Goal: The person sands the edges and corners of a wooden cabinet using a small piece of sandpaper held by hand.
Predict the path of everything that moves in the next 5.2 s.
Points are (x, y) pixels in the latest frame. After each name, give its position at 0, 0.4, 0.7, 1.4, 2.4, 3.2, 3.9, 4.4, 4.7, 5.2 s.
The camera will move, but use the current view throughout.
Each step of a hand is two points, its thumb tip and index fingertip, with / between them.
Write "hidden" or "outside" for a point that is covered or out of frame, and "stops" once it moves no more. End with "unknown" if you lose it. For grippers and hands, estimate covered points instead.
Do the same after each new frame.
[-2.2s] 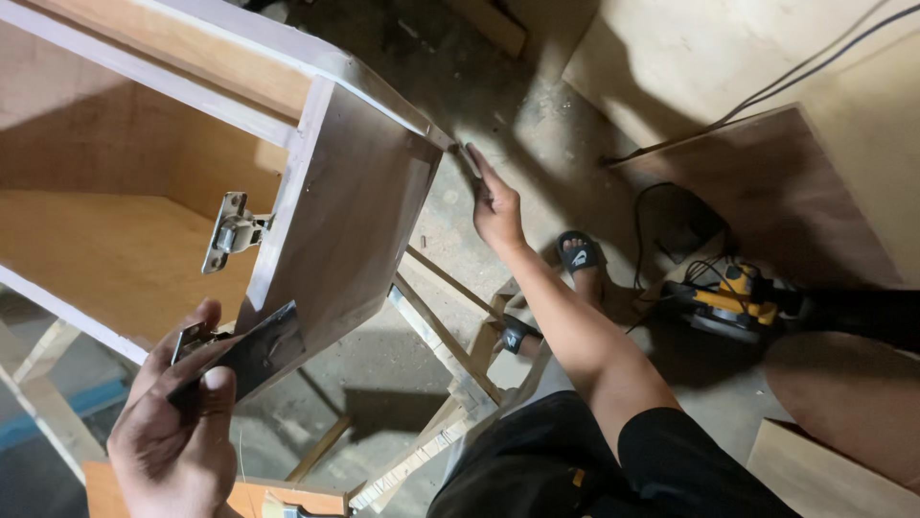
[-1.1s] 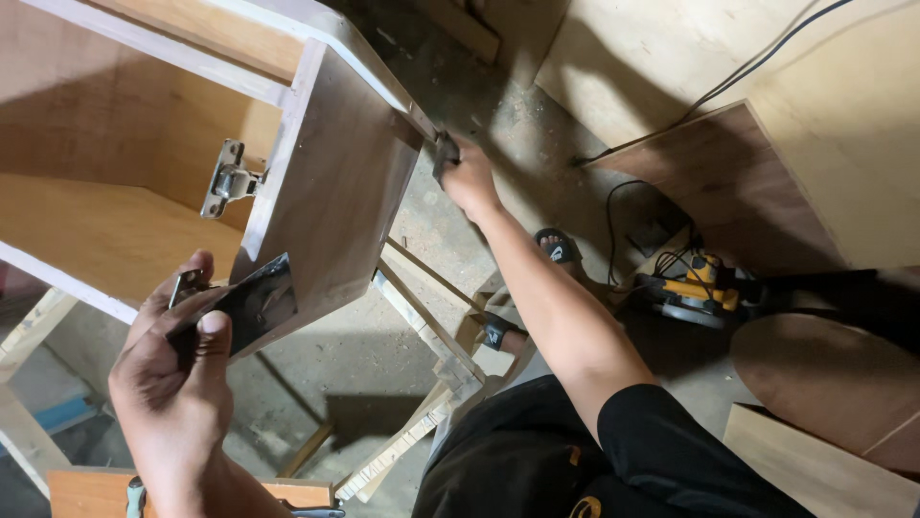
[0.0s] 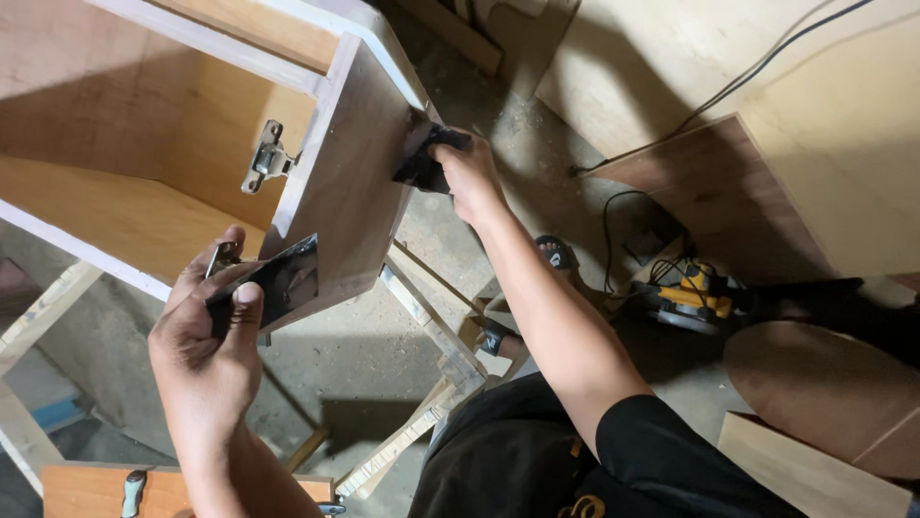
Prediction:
metal putty scraper with black grip: (428, 157) (452, 158) (496, 157) (450, 164) (469, 163) (447, 150) (440, 138) (481, 157) (463, 160) (426, 166)
right hand: (431, 150)/(425, 138) (458, 160)/(468, 135) (496, 165)/(492, 137) (450, 177)/(452, 140) (475, 159)/(464, 148) (453, 163)/(439, 127) (445, 161)/(437, 120) (481, 165)/(483, 133) (464, 165)/(454, 152) (421, 185)/(441, 137)

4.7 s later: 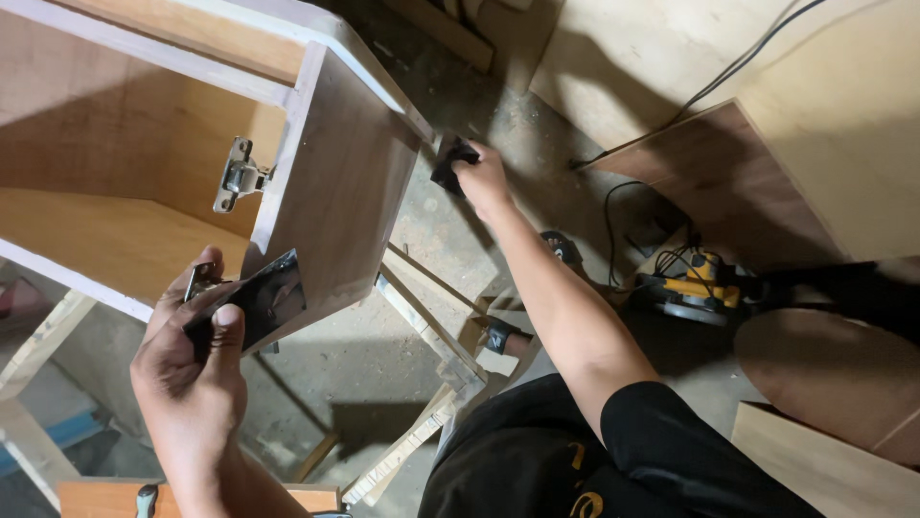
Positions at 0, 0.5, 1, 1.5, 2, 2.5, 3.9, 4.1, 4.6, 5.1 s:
metal putty scraper with black grip: (249, 307) (249, 301) (250, 306) (253, 300) (237, 302) (239, 298) (251, 298) (193, 341) (250, 370) (262, 372)
metal putty scraper with black grip: (453, 163) (416, 170) (465, 156) (424, 169) (441, 149) (432, 178) (419, 121) (395, 222) (326, 316) (291, 352)
left hand: (229, 304)/(240, 288) (231, 301)/(233, 283) (233, 301)/(239, 286) (234, 301)/(227, 279) (214, 300)/(200, 285) (214, 296)/(212, 287) (230, 299)/(249, 280) (165, 350)/(186, 315) (204, 377)/(220, 337) (215, 373)/(237, 338)
right hand: (453, 167)/(443, 155) (412, 189)/(430, 140) (462, 167)/(454, 155) (426, 190)/(434, 140) (439, 187)/(452, 143) (436, 209)/(441, 172) (425, 118)/(409, 87) (399, 231)/(383, 208) (323, 298)/(299, 299) (299, 333)/(278, 341)

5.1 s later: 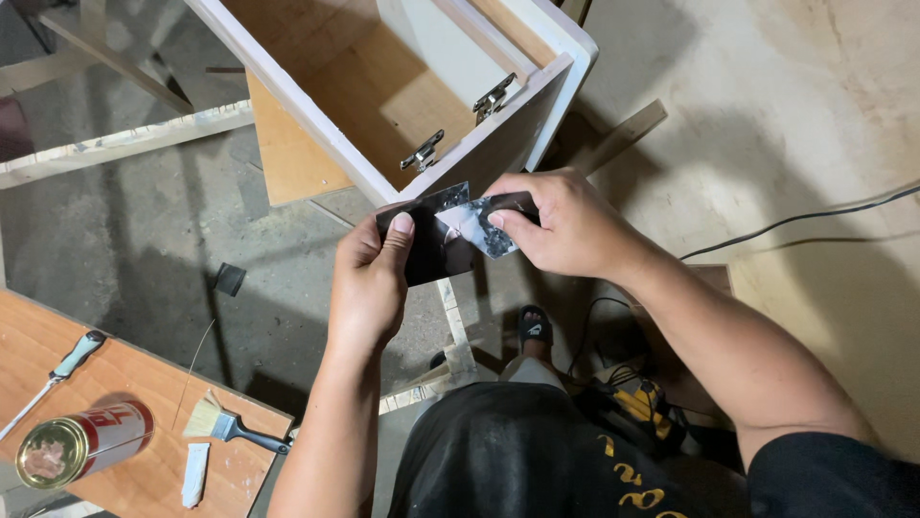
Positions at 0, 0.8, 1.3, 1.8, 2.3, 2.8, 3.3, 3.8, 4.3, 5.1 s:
metal putty scraper with black grip: (428, 236) (453, 231) (484, 258) (486, 278) (488, 297) (501, 298) (496, 283) (414, 218) (438, 184) (436, 185)
metal putty scraper with black grip: (486, 223) (510, 261) (541, 247) (613, 265) (621, 268) (603, 257) (570, 287) (623, 212) (544, 184) (539, 176)
left hand: (404, 216)/(424, 204) (433, 217)/(443, 210) (463, 237)/(468, 223) (468, 254)/(476, 240) (476, 266)/(483, 255) (491, 273)/(494, 278) (496, 257)/(500, 266) (384, 208)/(390, 214) (432, 166)/(427, 181) (436, 170)/(440, 168)
right hand: (499, 213)/(487, 210) (521, 303)/(503, 296) (544, 265)/(522, 254) (628, 249)/(631, 206) (619, 266)/(624, 235) (596, 257)/(598, 228) (566, 287)/(565, 268) (631, 193)/(637, 199) (553, 172)/(555, 160) (536, 169)/(546, 148)

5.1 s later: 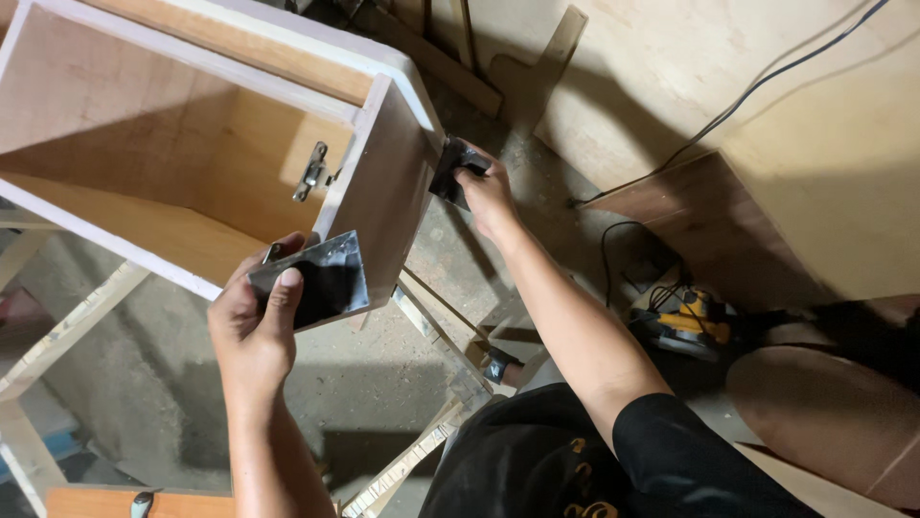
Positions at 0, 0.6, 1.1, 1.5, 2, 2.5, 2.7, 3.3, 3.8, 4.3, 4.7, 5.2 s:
metal putty scraper with black grip: (312, 283) (316, 283) (312, 283) (311, 282) (305, 281) (306, 279) (314, 278) (311, 278) (313, 280) (315, 282) (313, 284) (413, 299)
metal putty scraper with black grip: (459, 171) (457, 159) (458, 149) (455, 142) (455, 122) (451, 99) (455, 93) (460, 107) (475, 127) (477, 145) (476, 149) (508, 222)
left hand: (302, 271)/(308, 263) (304, 268)/(311, 271) (300, 269)/(305, 272) (297, 269)/(304, 269) (288, 267)/(299, 271) (291, 265)/(300, 269) (296, 267)/(309, 254) (298, 264)/(306, 259) (302, 267)/(309, 260) (305, 267)/(311, 258) (305, 270)/(310, 260) (381, 296)/(385, 294)
right hand: (452, 166)/(451, 140) (443, 153)/(439, 140) (445, 143)/(444, 132) (447, 139)/(443, 124) (445, 121)/(445, 110) (426, 99)/(437, 83) (448, 91)/(437, 71) (453, 106)/(450, 78) (469, 127)/(473, 104) (474, 146)/(473, 134) (467, 143)/(482, 129) (501, 217)/(487, 185)

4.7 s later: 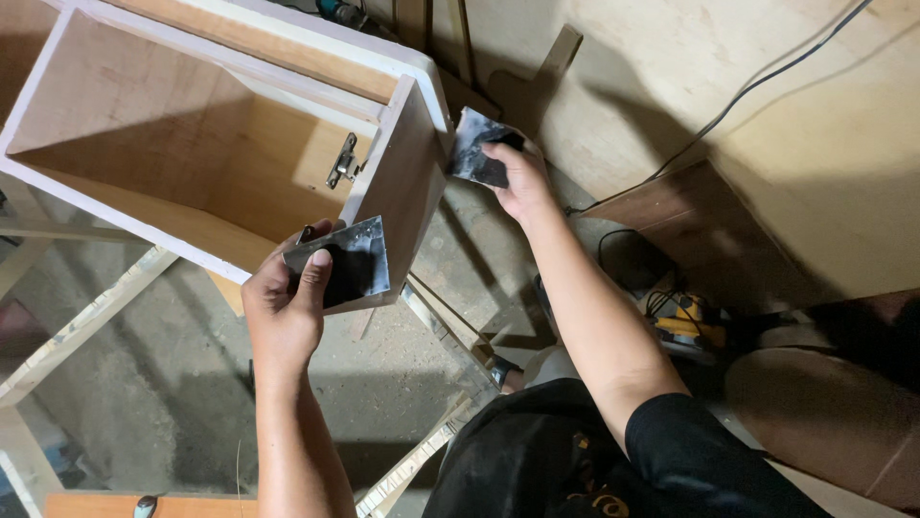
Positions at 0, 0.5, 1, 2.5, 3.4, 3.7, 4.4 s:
metal putty scraper with black grip: (338, 265) (429, 284) (448, 276) (422, 267) (435, 257) (386, 281) (317, 273)
metal putty scraper with black grip: (484, 148) (520, 209) (547, 235) (527, 253) (466, 146) (484, 139) (470, 158)
left hand: (331, 251)/(336, 243) (399, 280)/(402, 280) (425, 258)/(430, 252) (401, 252)/(406, 253) (416, 240)/(419, 252) (368, 270)/(368, 268) (305, 271)/(309, 280)
right hand: (476, 142)/(489, 130) (514, 204)/(500, 176) (548, 241)/(545, 213) (525, 254)/(515, 235) (474, 141)/(454, 131) (488, 135)/(493, 128) (472, 151)/(474, 145)

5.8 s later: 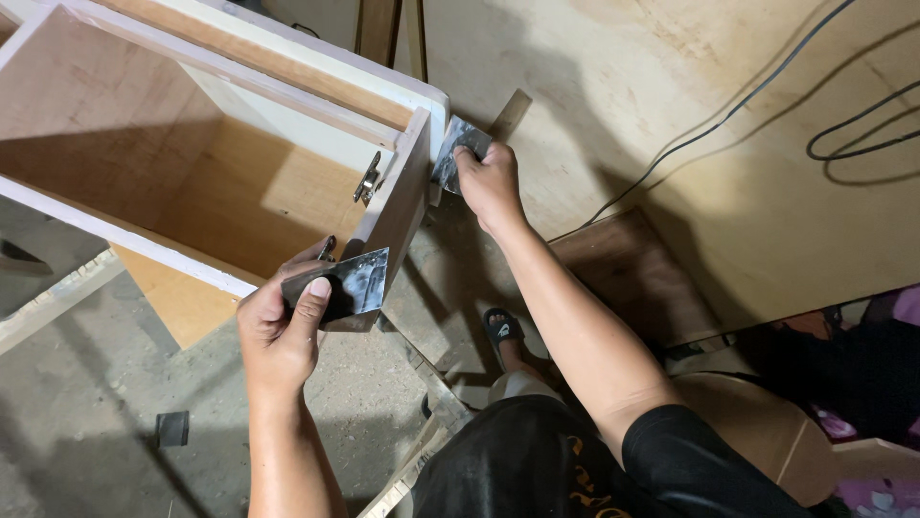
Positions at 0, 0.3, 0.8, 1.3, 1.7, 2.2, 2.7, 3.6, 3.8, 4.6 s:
metal putty scraper with black grip: (338, 288) (340, 286) (341, 289) (341, 292) (322, 296) (308, 297) (315, 293) (320, 298) (325, 299) (328, 294)
metal putty scraper with black grip: (461, 154) (461, 146) (457, 126) (477, 97) (460, 188) (442, 190) (450, 181) (484, 157) (467, 165) (484, 146)
left hand: (326, 279)/(334, 273) (326, 277)/(335, 271) (329, 280)/(337, 273) (324, 280)/(335, 273) (307, 286)/(314, 279) (286, 288)/(288, 277) (294, 287)/(294, 278) (298, 294)/(298, 281) (302, 298)/(304, 291) (306, 293)/(313, 284)
right hand: (458, 148)/(455, 162) (457, 135)/(452, 153) (454, 131)/(454, 124) (477, 119)/(483, 73) (458, 182)/(464, 178) (445, 186)/(449, 186) (449, 179)/(453, 181) (481, 148)/(484, 138) (463, 161)/(459, 152) (486, 137)/(477, 131)

